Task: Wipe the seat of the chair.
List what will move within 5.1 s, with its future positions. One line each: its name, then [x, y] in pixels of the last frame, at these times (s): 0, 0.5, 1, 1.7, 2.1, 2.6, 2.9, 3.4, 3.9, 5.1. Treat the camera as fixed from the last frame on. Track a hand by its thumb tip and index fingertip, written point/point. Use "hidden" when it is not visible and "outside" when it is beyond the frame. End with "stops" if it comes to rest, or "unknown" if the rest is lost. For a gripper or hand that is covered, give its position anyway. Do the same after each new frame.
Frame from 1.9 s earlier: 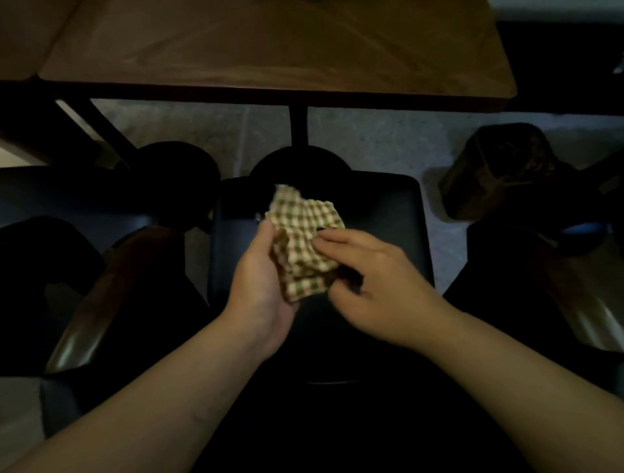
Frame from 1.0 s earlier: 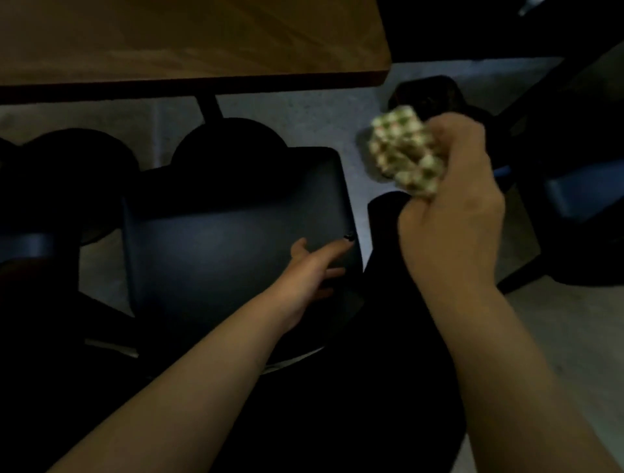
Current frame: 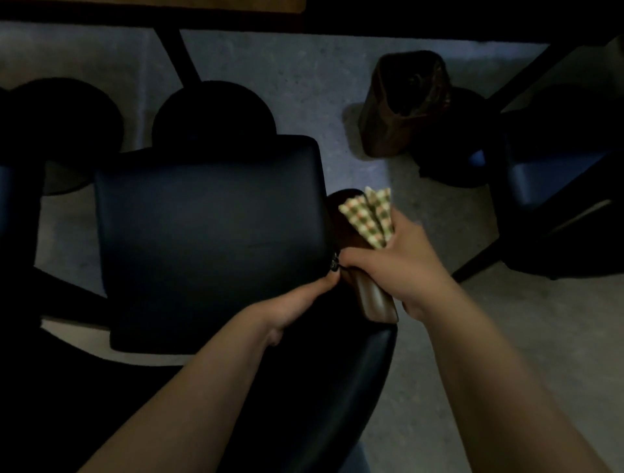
checkered cloth: [371, 216] [410, 240] [368, 221] [335, 196] [342, 241] [337, 217] [330, 165] [308, 137] [226, 138] [106, 232]
left hand: [349, 273]/[357, 295] [327, 243]/[325, 250] [309, 239]/[300, 179] [294, 258]/[297, 179] [296, 257]/[297, 179] [295, 257]/[296, 181] [294, 258]/[297, 180] [219, 241]/[231, 174] [187, 237]/[177, 168] [25, 195]/[37, 191]
right hand: [340, 256]/[357, 207] [405, 216]/[398, 239] [367, 227]/[366, 234] [334, 189]/[325, 194] [338, 231]/[332, 238] [336, 215]/[328, 219] [329, 158]/[321, 164] [301, 139]/[310, 148] [221, 140]/[233, 144] [97, 264]/[107, 260]

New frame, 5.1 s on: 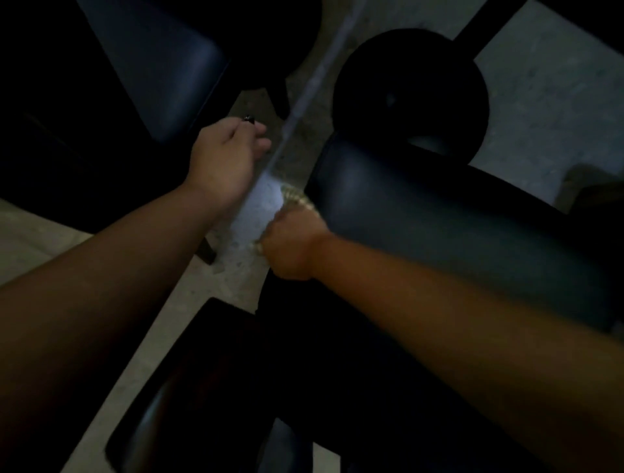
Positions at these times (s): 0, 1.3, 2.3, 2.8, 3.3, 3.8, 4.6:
checkered cloth: [291, 210] [431, 165] [456, 175] [469, 183] [576, 262] [481, 273] [422, 243]
left hand: [248, 125]/[267, 130] [376, 270]/[348, 155] [419, 274]/[358, 144] unknown
right hand: [266, 251]/[270, 242] [417, 191]/[433, 152] [446, 204]/[462, 165] [453, 206]/[470, 170] [550, 276]/[582, 249] [476, 313]/[474, 269] [408, 279]/[408, 234]

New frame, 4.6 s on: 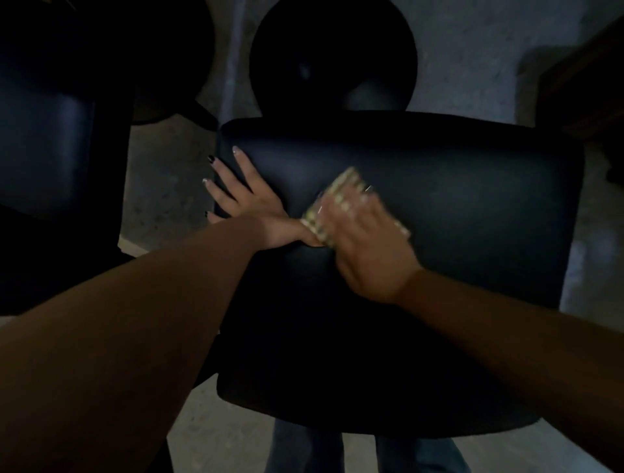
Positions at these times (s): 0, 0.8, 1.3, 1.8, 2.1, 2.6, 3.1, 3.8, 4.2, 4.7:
checkered cloth: [343, 207] [326, 138] [236, 144] [263, 181] [252, 336] [340, 166] [411, 176] [409, 247] [565, 189] [572, 245]
left hand: [323, 239]/[237, 144] [279, 219]/[243, 139] [205, 219]/[218, 167] [222, 236]/[215, 180] [210, 236]/[212, 177] [206, 241]/[244, 188] [278, 250]/[323, 146] [361, 250]/[409, 138] [364, 252]/[411, 144] [367, 253]/[410, 145]
right hand: [341, 248]/[328, 204] [342, 168]/[326, 127] [242, 170]/[230, 130] [287, 209]/[264, 174] [267, 359]/[236, 330] [336, 196]/[336, 146] [389, 208]/[405, 161] [405, 281]/[388, 238] [512, 204]/[552, 170] [514, 253]/[558, 231]

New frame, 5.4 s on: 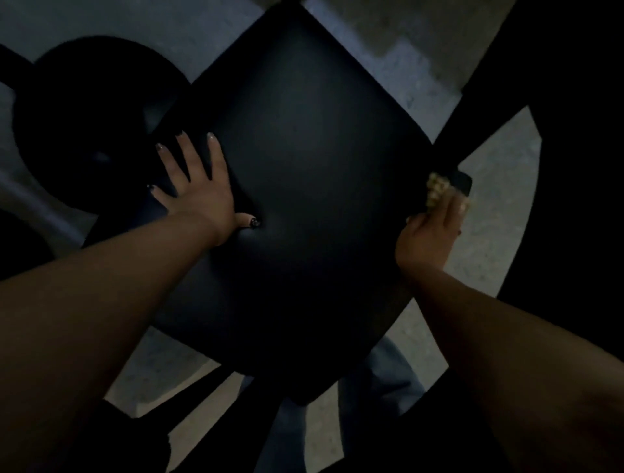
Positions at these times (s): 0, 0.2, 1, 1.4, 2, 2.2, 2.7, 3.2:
checkered cloth: [445, 193] [463, 180] [409, 266] [407, 206] [433, 176] [432, 113] [420, 83] [420, 83]
left hand: [260, 223]/[214, 136] [260, 221]/[240, 149] [261, 220]/[241, 147] [260, 222]/[240, 148] [261, 220]/[240, 148] [260, 221]/[238, 150] [260, 218]/[234, 145] [266, 201]/[243, 138]
right hand: [423, 215]/[452, 193] [452, 192]/[466, 179] [389, 268]/[422, 259] [382, 218]/[404, 190] [355, 203]/[367, 169] [387, 193]/[390, 175] [398, 130]/[427, 77] [395, 140]/[413, 106]

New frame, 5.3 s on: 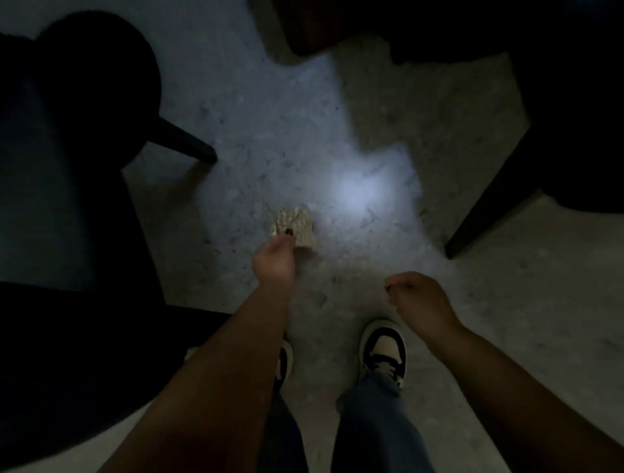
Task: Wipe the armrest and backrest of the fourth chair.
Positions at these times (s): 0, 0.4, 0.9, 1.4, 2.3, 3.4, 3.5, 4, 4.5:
checkered cloth: [293, 228] [311, 96] hidden hidden hidden hidden hidden hidden hidden

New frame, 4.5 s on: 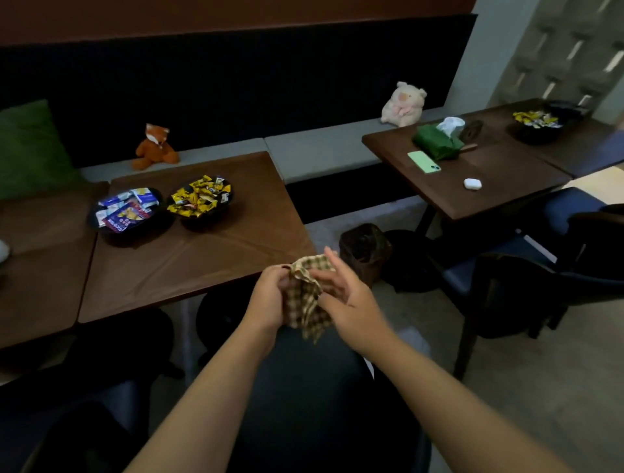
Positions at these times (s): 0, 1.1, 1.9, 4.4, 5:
checkered cloth: [310, 295] [313, 379] [352, 391] [263, 345] [281, 350]
left hand: [287, 268]/[305, 272] [288, 354]/[292, 349] [249, 407]/[274, 365] [248, 379]/[250, 330] [243, 378]/[250, 331]
right hand: [319, 296]/[323, 250] [320, 380]/[321, 376] [340, 401]/[354, 382] [262, 360]/[255, 348] [279, 367]/[277, 356]

